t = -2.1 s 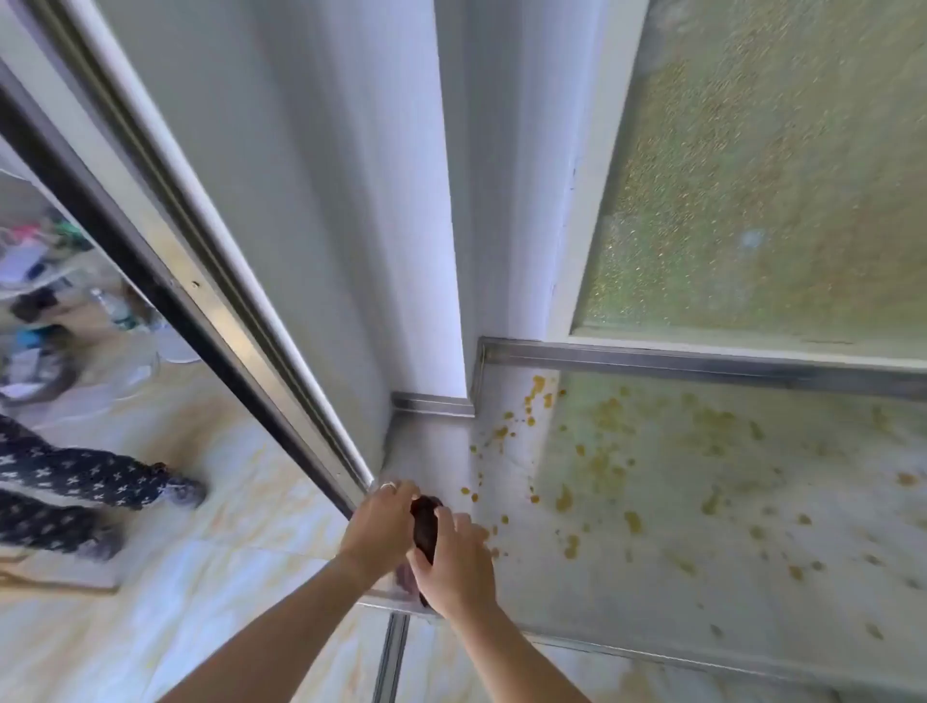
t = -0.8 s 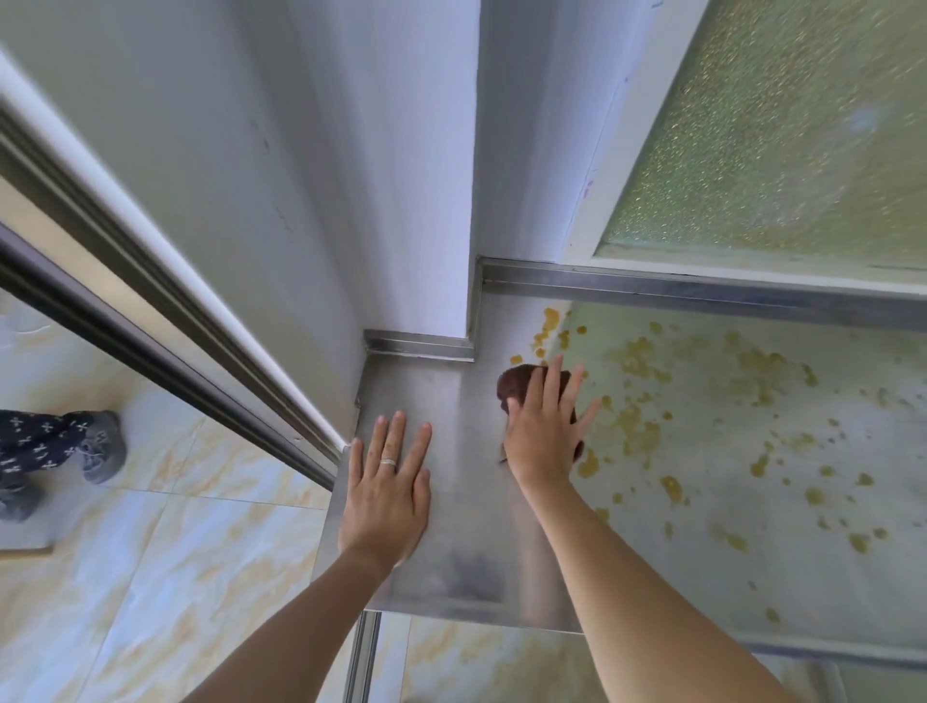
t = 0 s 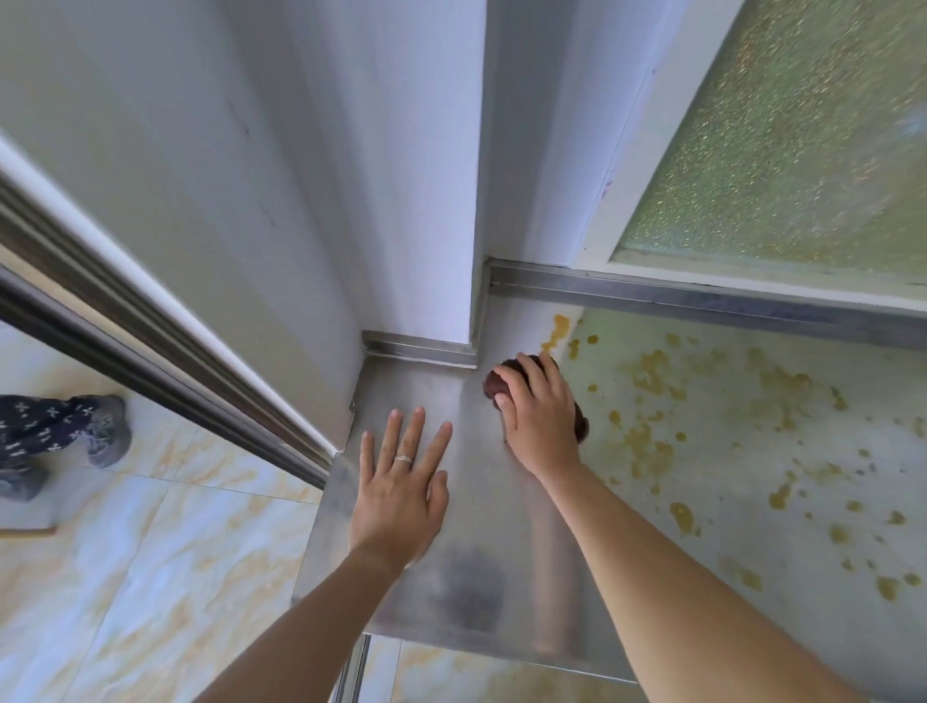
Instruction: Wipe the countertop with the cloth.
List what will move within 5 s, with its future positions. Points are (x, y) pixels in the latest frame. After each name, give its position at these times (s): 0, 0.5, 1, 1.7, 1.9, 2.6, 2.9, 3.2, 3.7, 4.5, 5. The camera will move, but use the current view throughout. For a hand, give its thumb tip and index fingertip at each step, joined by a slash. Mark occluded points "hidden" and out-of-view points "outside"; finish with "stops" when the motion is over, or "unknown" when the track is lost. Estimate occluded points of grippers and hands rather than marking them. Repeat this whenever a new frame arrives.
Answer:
dark brown cloth: (532, 394) (508, 601) (552, 435) (640, 348) (572, 352) (709, 448) (585, 463) (688, 518) (735, 461) (675, 365) (672, 352)
left hand: (435, 471)/(440, 424) (447, 475)/(448, 432) (497, 444)/(493, 402) (496, 444)/(493, 399) (495, 443)/(492, 397) (523, 451)/(503, 411) (521, 453)/(503, 414) (587, 487)/(579, 444) (603, 481)/(594, 435) (599, 422)/(594, 383) (597, 422)/(592, 380)
right hand: (508, 394)/(507, 375) (468, 620)/(456, 575) (536, 441)/(533, 410) (628, 340)/(634, 327) (553, 345)/(554, 330) (691, 435)/(693, 417) (563, 459)/(556, 439) (675, 521)/(664, 489) (721, 456)/(713, 432) (667, 365)/(659, 344) (653, 349)/(655, 332)

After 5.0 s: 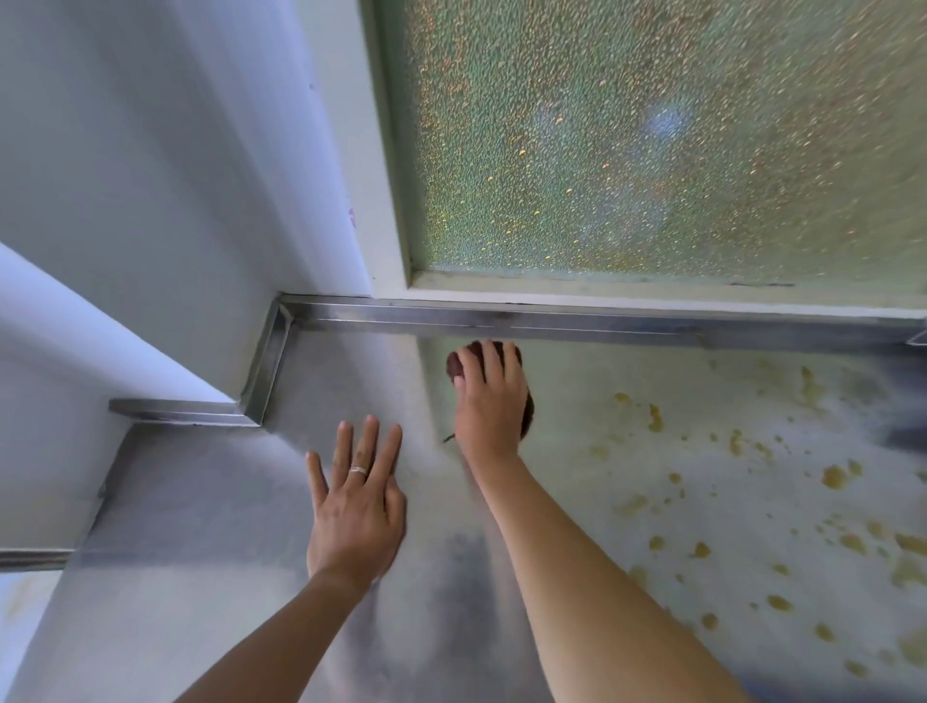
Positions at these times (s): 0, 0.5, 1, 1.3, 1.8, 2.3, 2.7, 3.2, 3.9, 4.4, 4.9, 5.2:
dark brown cloth: (488, 381) (582, 388) (458, 425) (506, 586) (581, 403) (555, 521) (535, 683) (614, 515) (477, 640) (664, 559) (667, 431) (647, 581)
left hand: (387, 477)/(389, 425) (389, 480)/(389, 428) (387, 475)/(391, 423) (417, 504)/(411, 453) (476, 498)/(467, 447) (473, 499)/(467, 448) (476, 519)/(473, 471) (507, 555)/(502, 498) (411, 556)/(424, 515) (546, 517)/(541, 465) (549, 517)/(542, 461) (548, 493)/(544, 444)
right hand: (466, 380)/(470, 360) (567, 387)/(575, 368) (439, 433)/(431, 407) (477, 602)/(463, 565) (567, 406)/(561, 382) (533, 533)/(521, 501) outside/(490, 662) (592, 516)/(582, 485) (441, 644)/(448, 591) (643, 560)/(634, 522) (646, 418)/(645, 398) (616, 583)/(613, 539)

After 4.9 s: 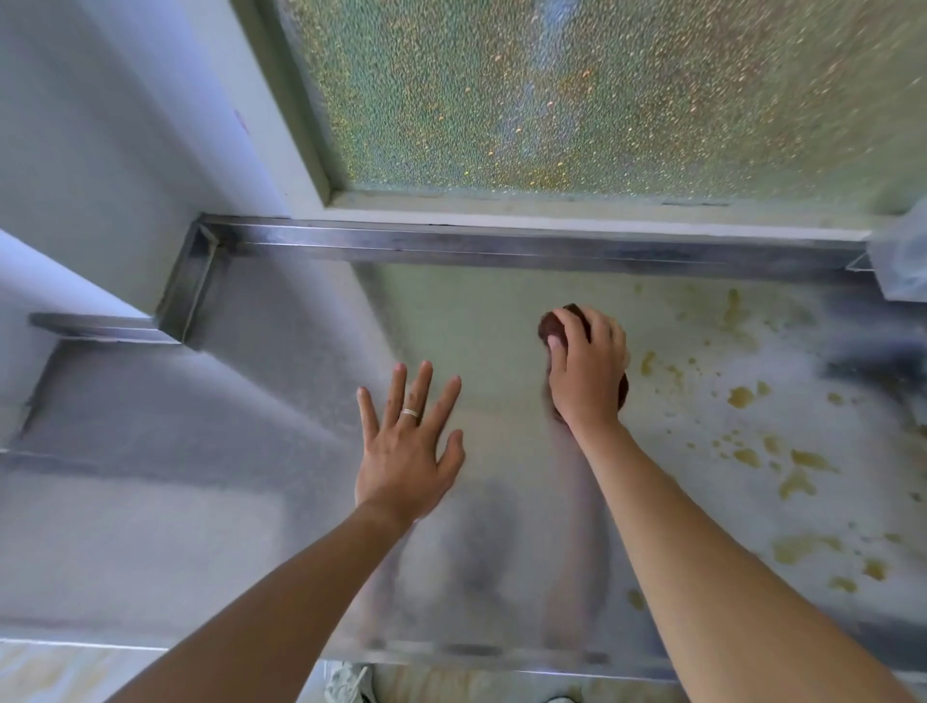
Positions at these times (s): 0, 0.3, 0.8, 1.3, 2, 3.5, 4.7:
dark brown cloth: (581, 352) (536, 486) (557, 315) (541, 348) (574, 310) (629, 313) (697, 348)
left hand: (454, 430)/(451, 378) (454, 408)/(457, 363) (471, 379)/(476, 332) (472, 379)/(476, 330) (472, 379)/(477, 332) (557, 399)/(553, 352) (622, 376)/(612, 329)
right hand: (560, 339)/(563, 320) (507, 487)/(511, 449) (536, 308)/(538, 289) (518, 354)/(508, 330) (550, 307)/(546, 287) (610, 314)/(604, 292) (679, 347)/(671, 323)

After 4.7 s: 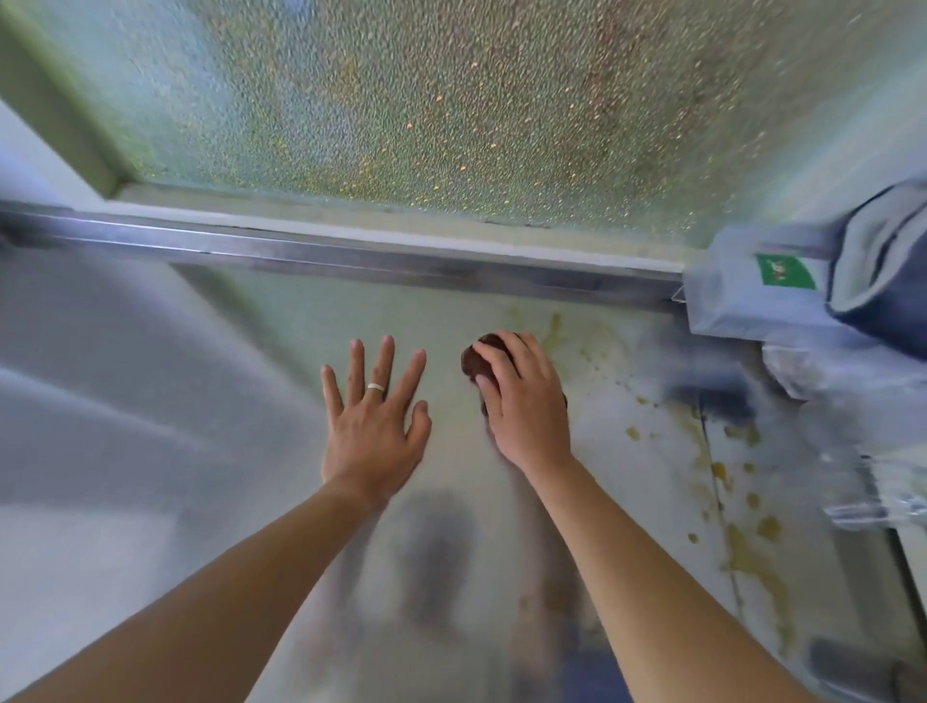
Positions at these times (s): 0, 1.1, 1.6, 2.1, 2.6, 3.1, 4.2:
dark brown cloth: (508, 374) (613, 342) (520, 464) (528, 621) (605, 390) (634, 344) (687, 501)
left hand: (420, 401)/(417, 350) (425, 397)/(421, 342) (432, 442)/(431, 383) (458, 495)/(457, 433) (512, 412)/(508, 360) (517, 403)/(509, 353) (546, 516)/(556, 457)
right hand: (488, 372)/(487, 346) (598, 331)/(607, 314) (498, 471)/(489, 436) (497, 639)/(480, 595) (587, 387)/(582, 359) (620, 340)/(619, 319) (662, 492)/(657, 457)

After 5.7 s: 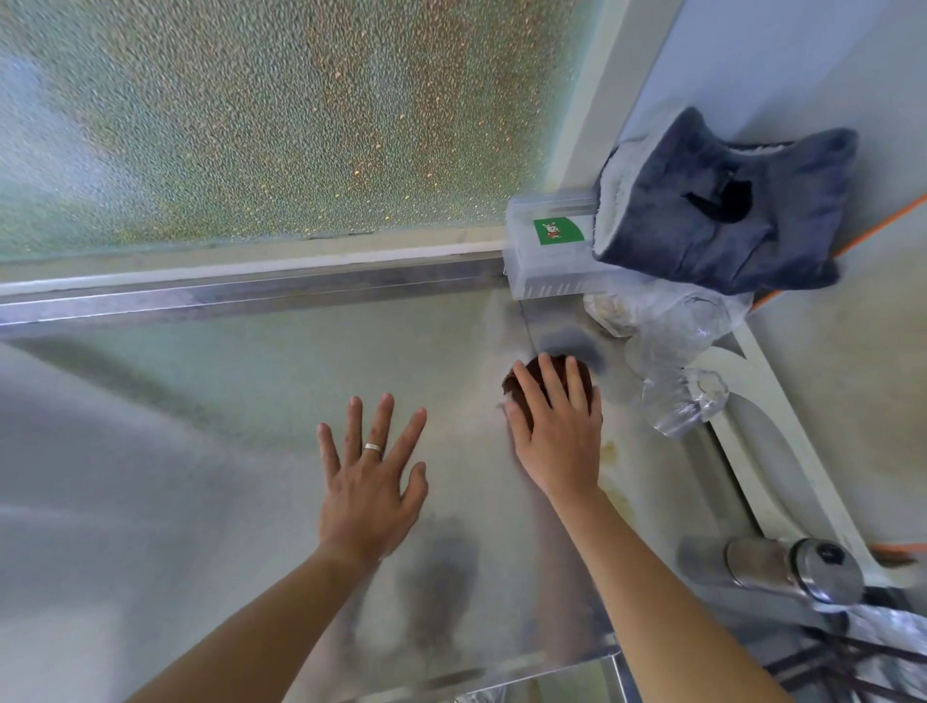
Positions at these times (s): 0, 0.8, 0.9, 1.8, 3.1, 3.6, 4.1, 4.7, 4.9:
dark brown cloth: (549, 391) (607, 490) (610, 513) (573, 475) (523, 458) (472, 320) (447, 299) (264, 314) (258, 313)
left hand: (417, 466)/(415, 409) (442, 498)/(444, 443) (466, 518)/(466, 460) (476, 518)/(480, 462) (417, 432)/(421, 390) (393, 415)/(395, 367) (380, 410)/(388, 365) (205, 373)/(205, 331) (196, 377)/(195, 335)
right hand: (514, 402)/(524, 370) (583, 496)/(589, 463) (584, 523)/(593, 487) (541, 483)/(555, 448) (507, 479)/(520, 429) (449, 321)/(460, 298) (435, 301)/(442, 292) (245, 323)/(251, 307) (239, 326)/(246, 309)

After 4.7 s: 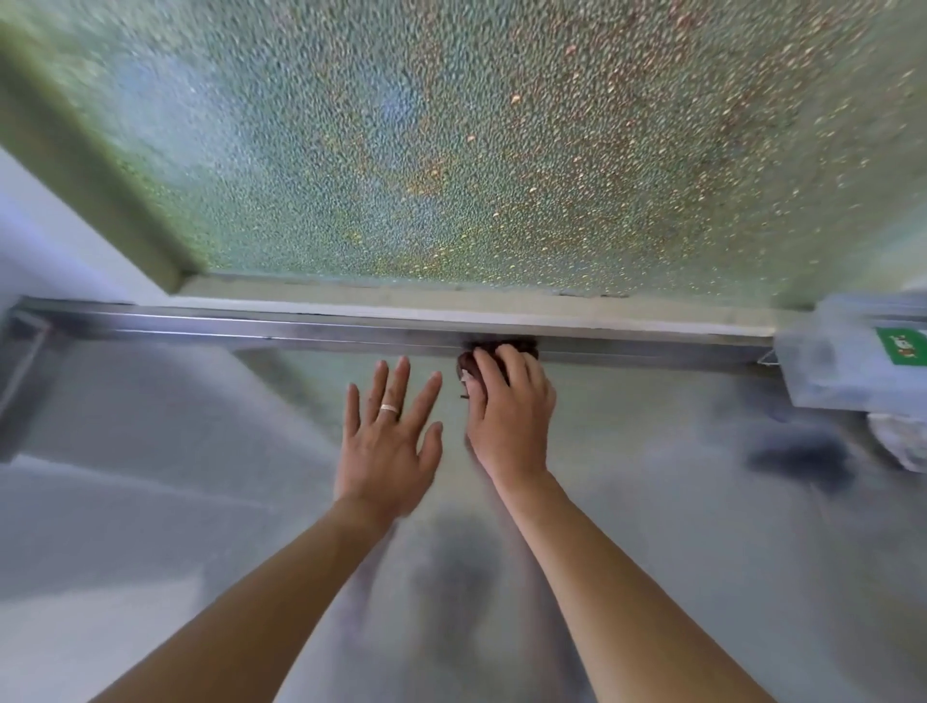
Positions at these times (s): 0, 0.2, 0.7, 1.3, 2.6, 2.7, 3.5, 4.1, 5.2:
dark brown cloth: (497, 370) (492, 368) (481, 367) (607, 372) (268, 358) (260, 358) (297, 361) (523, 369) (466, 332)
left hand: (431, 426)/(430, 376) (421, 428)/(420, 378) (395, 427)/(391, 374) (391, 429)/(390, 375) (192, 422)/(187, 372) (191, 421)/(184, 373) (188, 422)/(182, 371) (372, 429)/(357, 377) (375, 426)/(366, 370)
right hand: (478, 377)/(481, 358) (473, 380)/(477, 360) (465, 374)/(467, 356) (600, 378)/(603, 363) (252, 365)/(246, 349) (241, 366)/(235, 349) (285, 372)/(282, 349) (519, 378)/(520, 356) (451, 328)/(459, 333)

